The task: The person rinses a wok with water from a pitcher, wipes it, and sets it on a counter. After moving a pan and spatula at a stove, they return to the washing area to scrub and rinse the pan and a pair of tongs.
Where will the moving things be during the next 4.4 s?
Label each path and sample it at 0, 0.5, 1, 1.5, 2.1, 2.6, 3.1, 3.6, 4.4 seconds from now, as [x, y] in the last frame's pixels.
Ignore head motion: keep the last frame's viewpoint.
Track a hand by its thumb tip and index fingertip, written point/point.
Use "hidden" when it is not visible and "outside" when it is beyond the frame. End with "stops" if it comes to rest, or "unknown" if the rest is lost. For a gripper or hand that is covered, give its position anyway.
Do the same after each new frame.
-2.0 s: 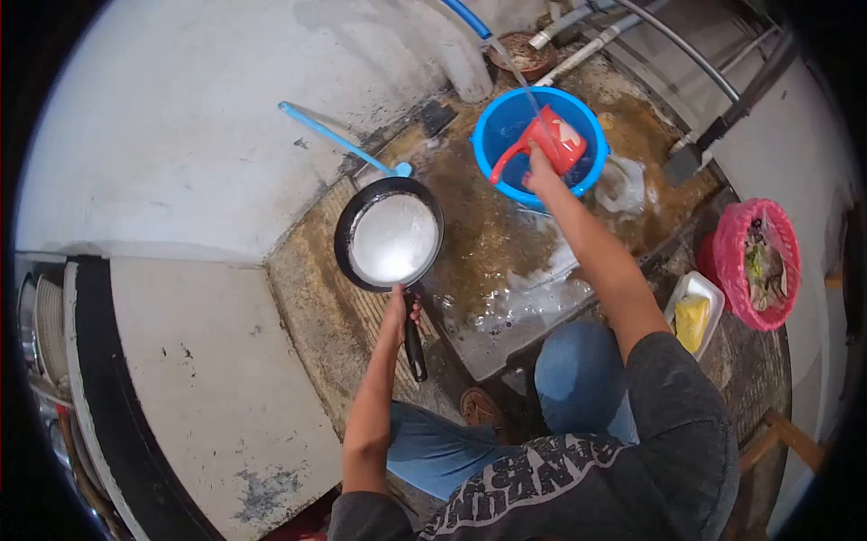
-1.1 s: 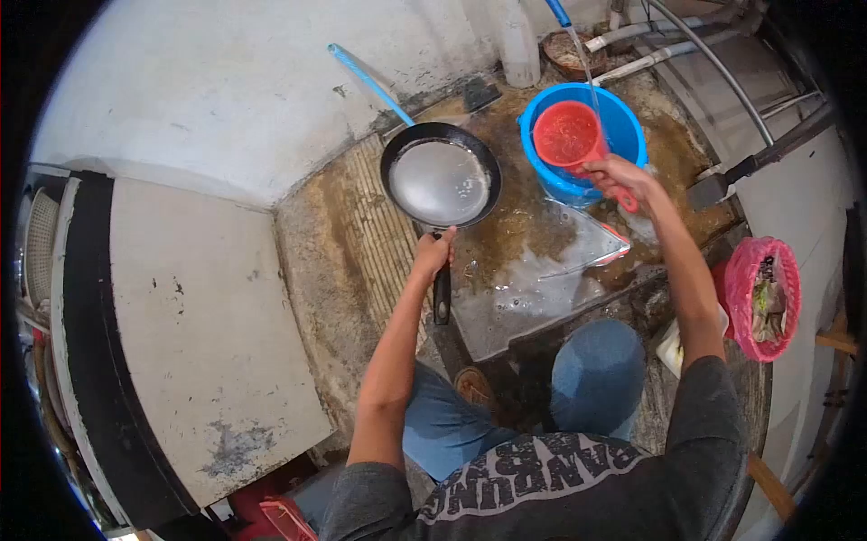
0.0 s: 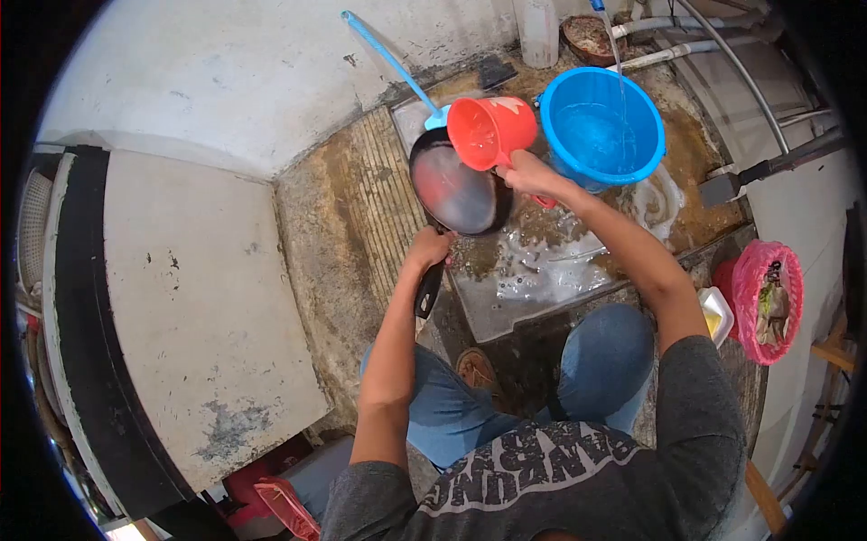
black frying pan: [458, 184] [458, 165] [434, 163] [464, 174] [470, 198] [472, 188] [152, 137] hidden hidden
red plastic water dipper: [492, 133] [461, 99] [450, 102] [474, 119] [589, 94] [607, 145] stops
left hand: [456, 233]/[448, 248] [467, 209]/[458, 221] [451, 197]/[432, 191] [454, 206]/[443, 183] [432, 221]/[432, 202] [442, 242]/[433, 231] [114, 311]/[124, 279] unknown
right hand: [500, 172]/[510, 180] [473, 156]/[477, 142] [447, 161]/[452, 141] [483, 175]/[490, 161] [587, 132]/[595, 129] [566, 200]/[568, 175] [650, 246]/[643, 233] [598, 168]/[600, 153] [175, 369]/[215, 330]

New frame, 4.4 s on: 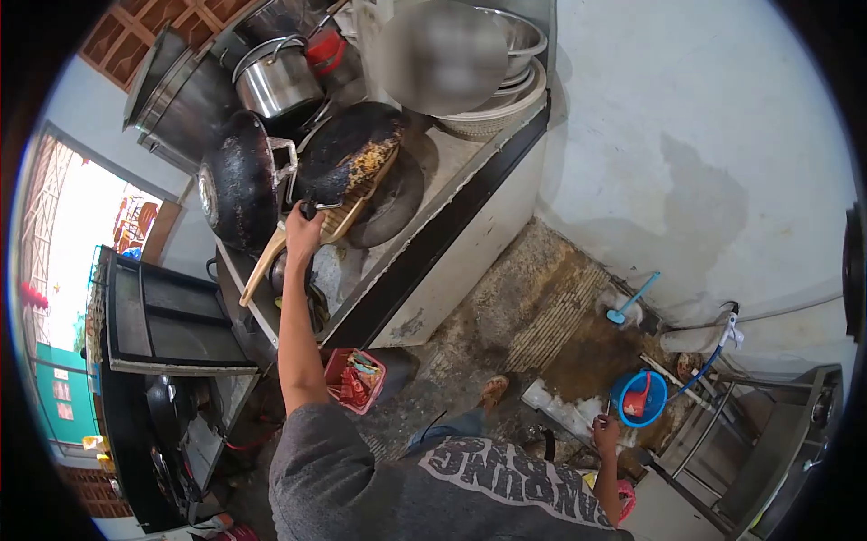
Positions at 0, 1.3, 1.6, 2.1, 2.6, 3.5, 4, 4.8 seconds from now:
metal tongs with orange grips: [606, 422] [606, 422] [606, 422] [606, 422] [606, 416] [591, 407] [580, 411] [581, 401]
left hand: [321, 214]/[312, 205] [482, 308]/[487, 300] [553, 419]/[560, 414] [570, 408]/[574, 405] [582, 387]/[584, 385] [587, 405]/[588, 401] [579, 409]/[580, 409] [573, 412]/[579, 403]
right hand: [596, 420]/[600, 418] [598, 428]/[602, 424] [588, 468]/[589, 468] [597, 443]/[604, 438] [594, 425]/[596, 425] [585, 427]/[585, 422] [590, 473]/[593, 476] [588, 477]/[595, 477]

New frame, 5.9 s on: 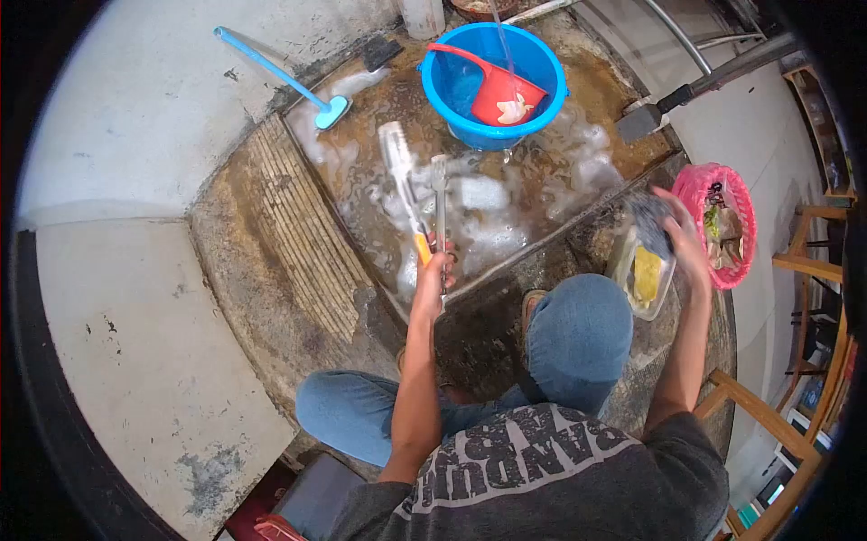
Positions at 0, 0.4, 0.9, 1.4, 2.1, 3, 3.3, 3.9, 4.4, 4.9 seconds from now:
metal tongs with orange grips: [423, 210] [444, 208] [475, 233] [462, 234] [453, 234] [450, 231] [448, 238] [456, 243] stops
steel wool scourer: [650, 223] [458, 198] [471, 176] [457, 188] [464, 168] [462, 152] [461, 147] [448, 149] [435, 184] [442, 166]
left hand: [448, 256]/[438, 233] [459, 276]/[443, 246] [475, 300]/[451, 264] [473, 305]/[445, 268] [473, 308]/[454, 276] [472, 307]/[458, 271] [466, 308]/[449, 275] [468, 305]/[446, 280] [473, 289]/[456, 282] [469, 271]/[458, 277]
right hand: [655, 220]/[653, 196] [453, 205]/[448, 182] [457, 195]/[457, 186] [455, 190]/[454, 172] [444, 185]/[454, 167] [452, 187]/[454, 176] [453, 150]/[460, 148] [437, 160]/[447, 145] [428, 196]/[434, 179] [431, 190]/[436, 176]

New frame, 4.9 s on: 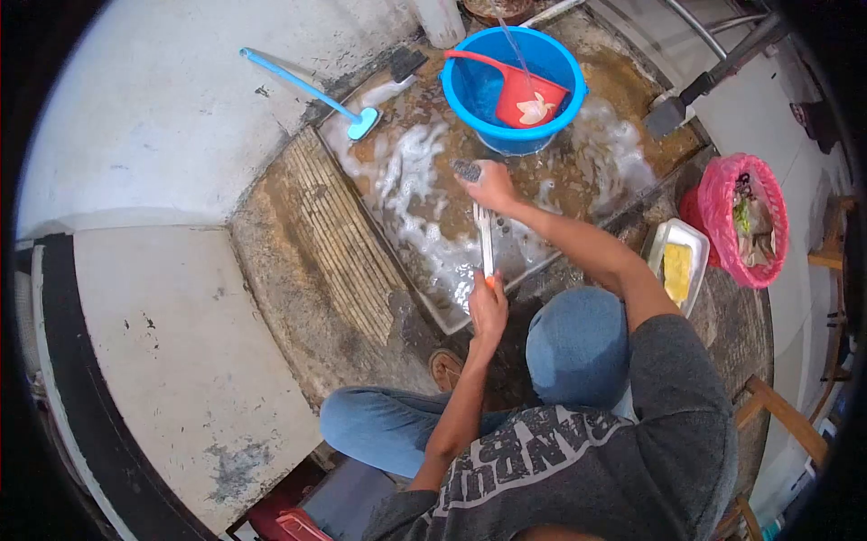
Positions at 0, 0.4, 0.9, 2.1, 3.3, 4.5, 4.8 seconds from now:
metal tongs with orange grips: [486, 248] [485, 244] [474, 264] [476, 247] [487, 271] [487, 268] [493, 263]
steel wool scourer: [467, 170] [478, 166] [461, 218] [490, 161] [466, 182] [463, 196] [495, 161]
left hand: [496, 273]/[487, 279] [496, 276]/[490, 284] [488, 273]/[481, 281] [489, 274]/[491, 273] [475, 280]/[499, 295] [481, 277]/[511, 286] [483, 272]/[508, 278]
right hand: [457, 194]/[463, 181] [464, 185]/[473, 175] [459, 208]/[464, 199] [469, 163]/[477, 163] [463, 197]/[469, 177] [468, 202]/[469, 184] [487, 162]/[491, 152]

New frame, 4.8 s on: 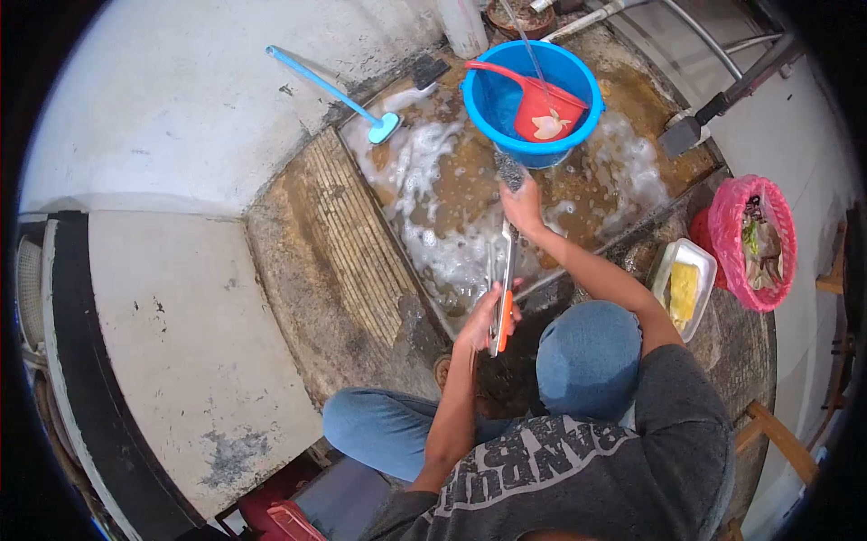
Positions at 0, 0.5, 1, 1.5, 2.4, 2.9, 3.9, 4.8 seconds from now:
metal tongs with orange grips: [503, 273] [488, 265] [472, 267] [509, 272] [504, 263] [507, 268] stops
steel wool scourer: [511, 173] [518, 156] [505, 205] [498, 214] [493, 223] [497, 213] [492, 220] [526, 176]
left hand: [493, 281]/[517, 289] [479, 273]/[472, 269] [471, 284]/[485, 293] [488, 280]/[491, 272] stops
right hand: [503, 174]/[507, 164] [498, 156]/[503, 151] [502, 190]/[510, 174] [495, 218]/[494, 205] [487, 224]/[489, 215] [487, 227]/[488, 218] [486, 229]/[487, 221] [511, 174]/[515, 169]

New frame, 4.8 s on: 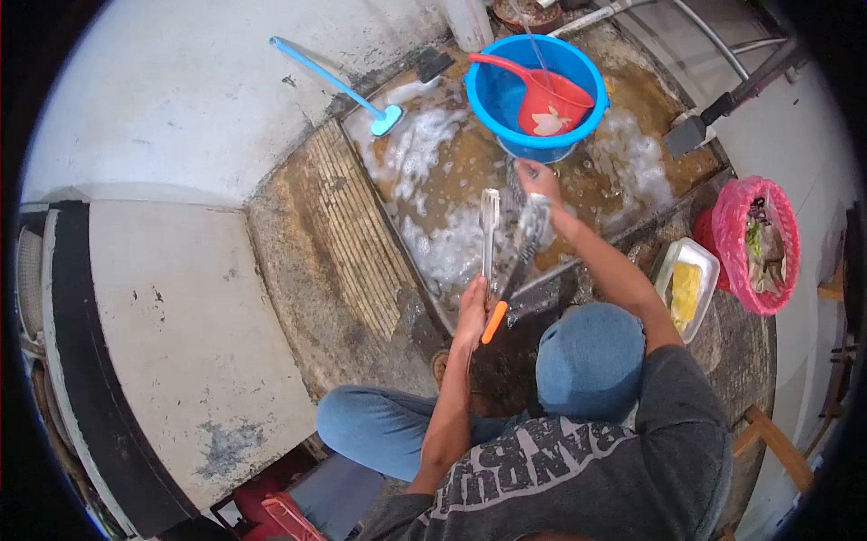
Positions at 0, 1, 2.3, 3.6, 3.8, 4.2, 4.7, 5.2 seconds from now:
metal tongs with orange grips: [504, 268] [516, 269] [493, 256] [445, 258] [460, 244] [453, 241] [493, 261] [480, 263]
steel wool scourer: [528, 170] [491, 189] [473, 219] [480, 258] [489, 211] [469, 256] [510, 166] [501, 169]
left hand: [484, 278]/[488, 268] [497, 281]/[503, 270] [458, 264]/[484, 276] [451, 261]/[448, 256] [464, 261]/[460, 255] [465, 267]/[477, 264] [485, 274]/[497, 277] [481, 289]/[478, 270]
right hand: [513, 168]/[517, 163] [484, 185]/[496, 177] [470, 240]/[479, 213] [472, 254]/[475, 228] [478, 214]/[483, 194] [457, 252]/[460, 240] [494, 155]/[493, 165] [486, 165]/[492, 171]

